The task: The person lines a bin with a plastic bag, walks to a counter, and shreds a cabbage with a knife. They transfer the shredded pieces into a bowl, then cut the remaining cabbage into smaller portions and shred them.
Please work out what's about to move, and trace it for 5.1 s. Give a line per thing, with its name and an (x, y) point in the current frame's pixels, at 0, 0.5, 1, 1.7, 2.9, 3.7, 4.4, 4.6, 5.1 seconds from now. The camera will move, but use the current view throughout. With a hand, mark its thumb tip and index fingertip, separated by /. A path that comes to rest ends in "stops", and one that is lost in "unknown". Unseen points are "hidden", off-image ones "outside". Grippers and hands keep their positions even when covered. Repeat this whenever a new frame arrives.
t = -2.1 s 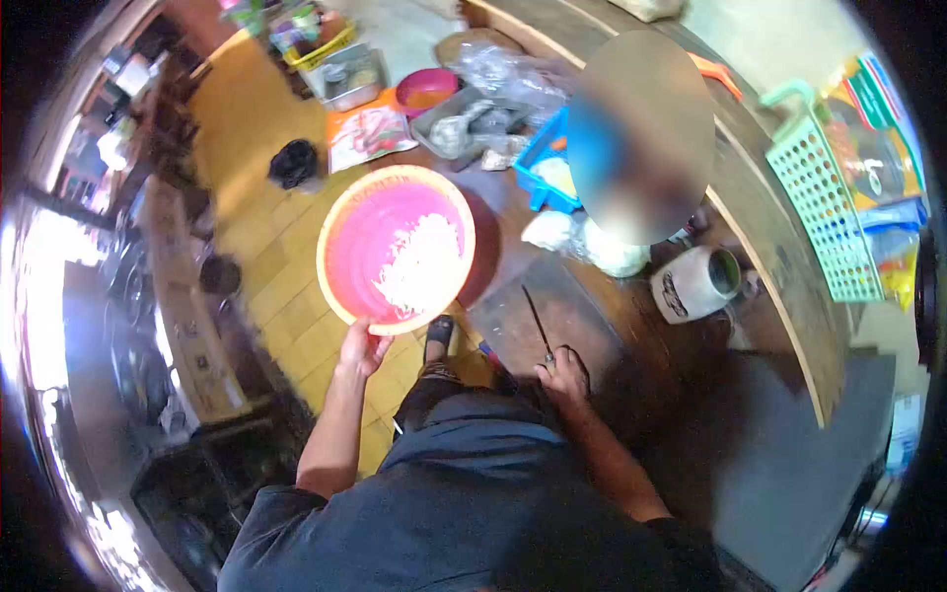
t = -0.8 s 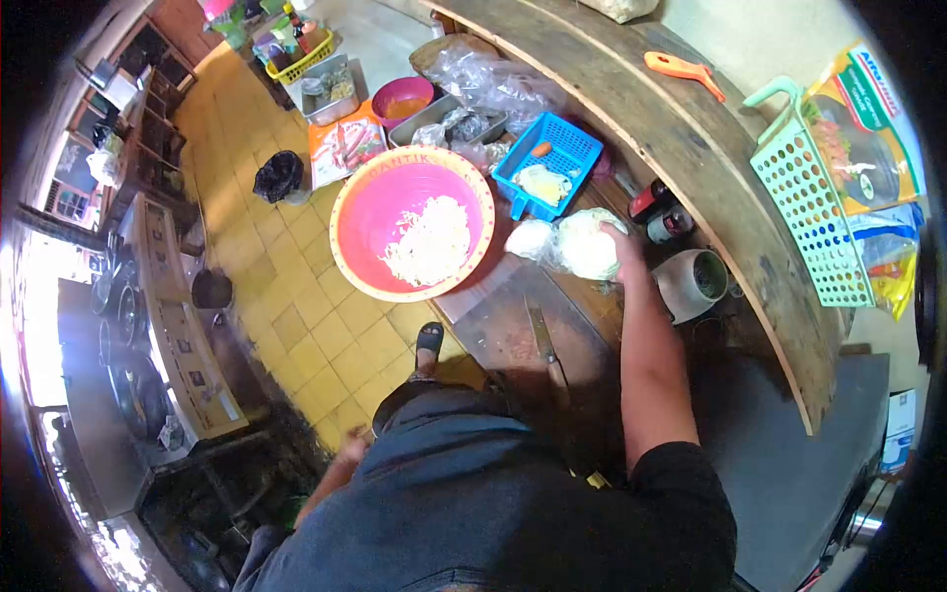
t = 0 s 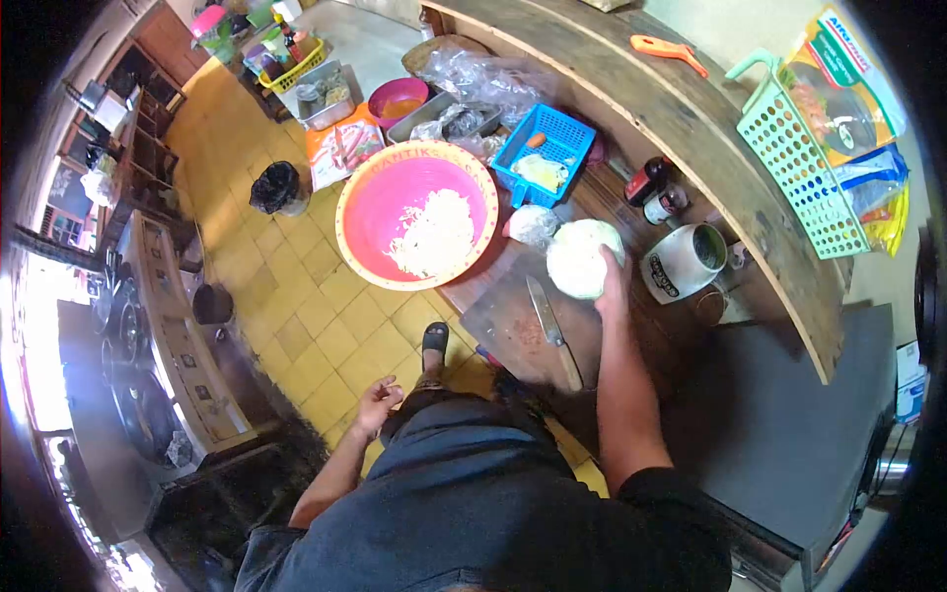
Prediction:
kitchen knife with wooden handle: (552, 330) (570, 328) (587, 325) (614, 356) (574, 324) (569, 322) (569, 311) (575, 325) (572, 331)
pale green cabbage: (583, 259) (487, 331) (536, 337) (558, 318) (560, 315) (560, 315) (564, 315) (567, 323) (570, 337)
left hand: (400, 393)/(397, 381) (459, 336)/(481, 331) (534, 342)/(532, 319) (553, 328)/(549, 280) (544, 319)/(551, 281) (545, 320)/(549, 282) (542, 319)/(541, 283) (543, 326)/(544, 289) (542, 337)/(550, 297)
right hand: (602, 248)/(613, 244) (546, 340)/(548, 321) (596, 366)/(611, 353) (609, 389)/(621, 383) (561, 370)/(583, 358) (556, 369)/(574, 362) (555, 337)/(568, 326) (564, 359)/(576, 348) (556, 363)/(571, 351)

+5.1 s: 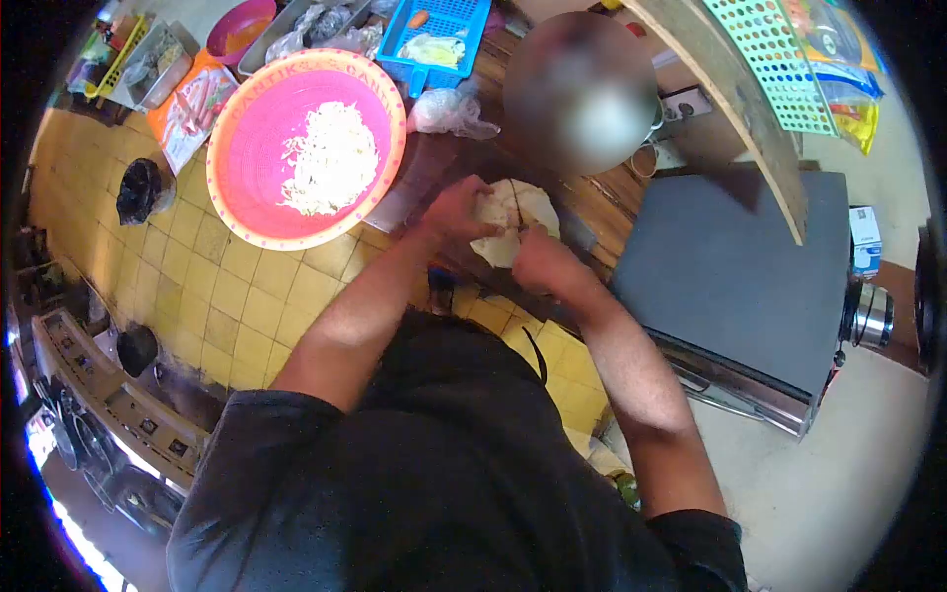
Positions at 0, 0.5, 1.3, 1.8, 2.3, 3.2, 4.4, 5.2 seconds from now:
kitchen knife with wooden handle: (519, 216) (527, 228) (534, 240) (542, 233) (565, 254) (558, 250) (539, 242) (549, 268)
pale green cabbage: (515, 221) (523, 229) (528, 227) (535, 228) (538, 233) (543, 230) (537, 221) (534, 223)
left hand: (495, 234)/(487, 187) (508, 246)/(493, 198) (513, 244)/(502, 202) (516, 237)/(503, 195) (524, 263)/(524, 208) (522, 267)/(530, 213) (519, 250)/(525, 198) (512, 250)/(510, 195)
right hand: (527, 262)/(536, 243) (532, 274)/(544, 258) (543, 297)/(549, 280) (543, 289)/(552, 267) (574, 305)/(576, 310) (557, 301)/(563, 286) (539, 281)/(537, 278) (556, 318)/(555, 313)

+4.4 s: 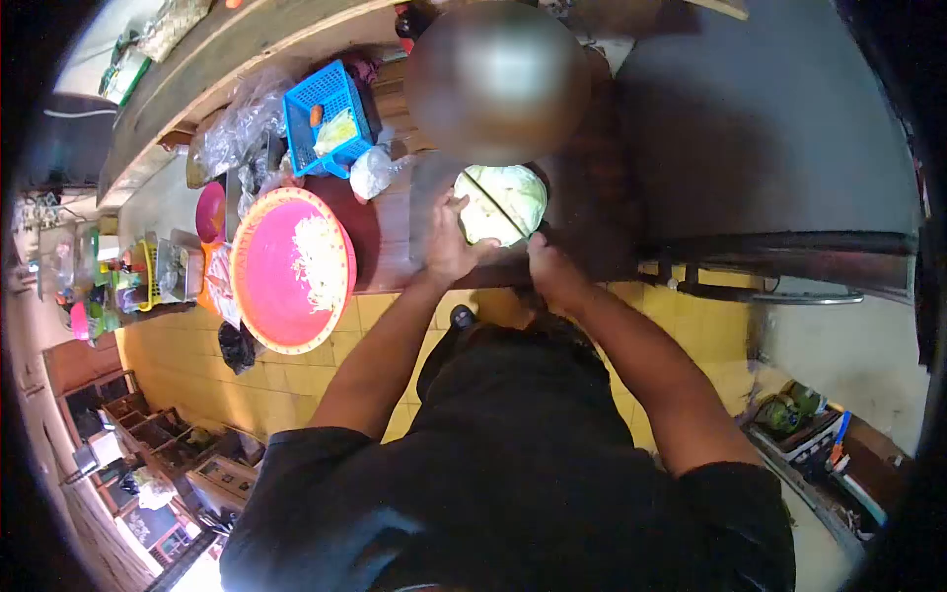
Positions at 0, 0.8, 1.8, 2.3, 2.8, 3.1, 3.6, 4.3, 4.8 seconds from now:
kitchen knife with wooden handle: (512, 222) (531, 243) (556, 171) (527, 161) (512, 274) (551, 321) (547, 258) (536, 164) (516, 231)
pale green cabbage: (500, 204) (498, 209) (542, 183) (509, 174) (501, 209) (501, 209) (501, 209) (489, 196) (489, 202)
cut cabbage half: hidden hidden (472, 181) (455, 213) (437, 202) (409, 125) (416, 111) stops
left hand: (492, 243)/(460, 198) (483, 248)/(445, 206) (469, 170)/(446, 154) (451, 218)/(425, 194) (405, 219)/(408, 190) (387, 134)/(385, 119) (407, 116)/(379, 97) (471, 231)/(460, 184) (475, 230)/(456, 192)
right hand: (534, 258)/(535, 255) (565, 287)/(568, 280) (551, 212)/(560, 207) (524, 201)/(536, 168) (517, 304)/(532, 288) (552, 339)/(563, 322) (581, 258)/(596, 247) (527, 198)/(536, 186) (508, 245)/(528, 237)

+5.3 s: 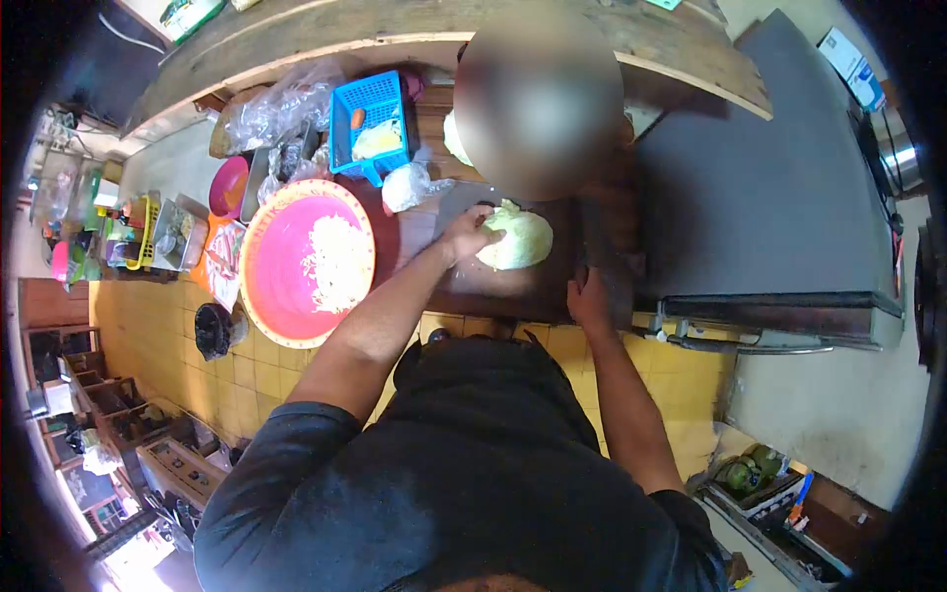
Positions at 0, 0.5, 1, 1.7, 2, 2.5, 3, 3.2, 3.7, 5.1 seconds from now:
outer cabbage leaves: hidden hidden hidden (568, 258) (541, 278) (527, 286) (412, 324) (348, 376) (252, 455) hidden
left hand: (506, 235)/(493, 212) (492, 201)/(490, 202) (475, 286)/(466, 286) (514, 262)/(499, 204) (511, 262)/(499, 206) (498, 254)/(478, 214) (384, 315)/(395, 305) (346, 396)/(336, 372) (270, 465)/(251, 456) (303, 488)/(306, 485)
right hand: (574, 281)/(587, 266) (563, 228)/(564, 218) (500, 203)/(497, 197) (585, 233)/(583, 231) (539, 289)/(553, 264) (525, 284)/(515, 277) (416, 332)/(403, 307) (345, 376)/(338, 356) (249, 461)/(242, 455) (346, 366)/(355, 360)

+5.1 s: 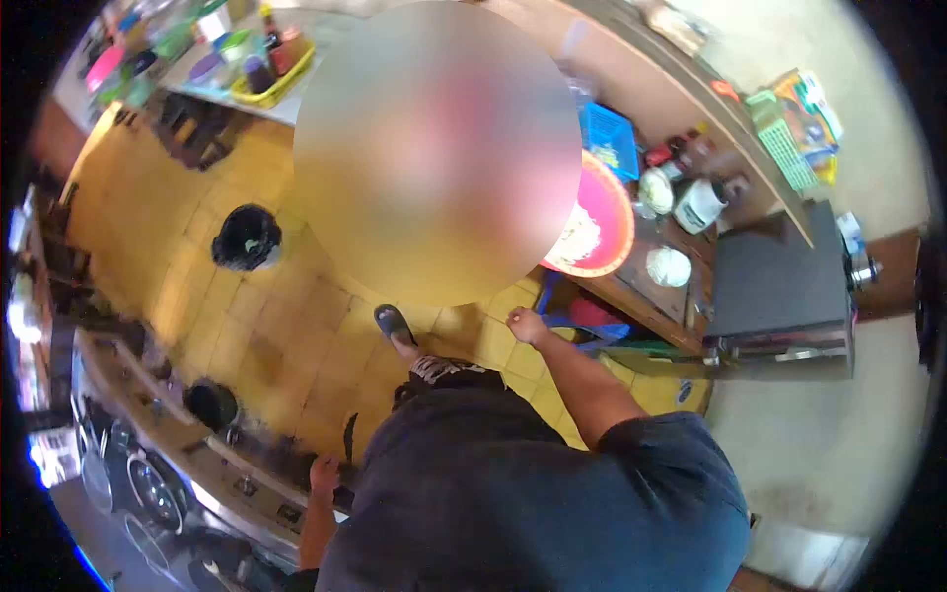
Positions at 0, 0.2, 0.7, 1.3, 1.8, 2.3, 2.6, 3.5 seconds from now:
kitchen knife with wooden handle: (687, 292) (687, 292) (687, 292) (681, 314) (696, 299) (698, 294) (697, 293) (689, 276)
left hand: (334, 457)/(336, 454) (358, 430)/(356, 425) (620, 320)/(613, 318) (683, 275)/(694, 268) (685, 271)/(692, 265) (682, 253)/(678, 258) (673, 265)/(669, 271) (680, 275)/(677, 250)
right hand: (508, 319)/(510, 318) (586, 377)/(586, 382) (678, 329)/(690, 324) (682, 334)/(687, 330) (697, 319)/(698, 314) (699, 317)/(697, 313) (705, 312)/(700, 308) (701, 302)/(700, 294)

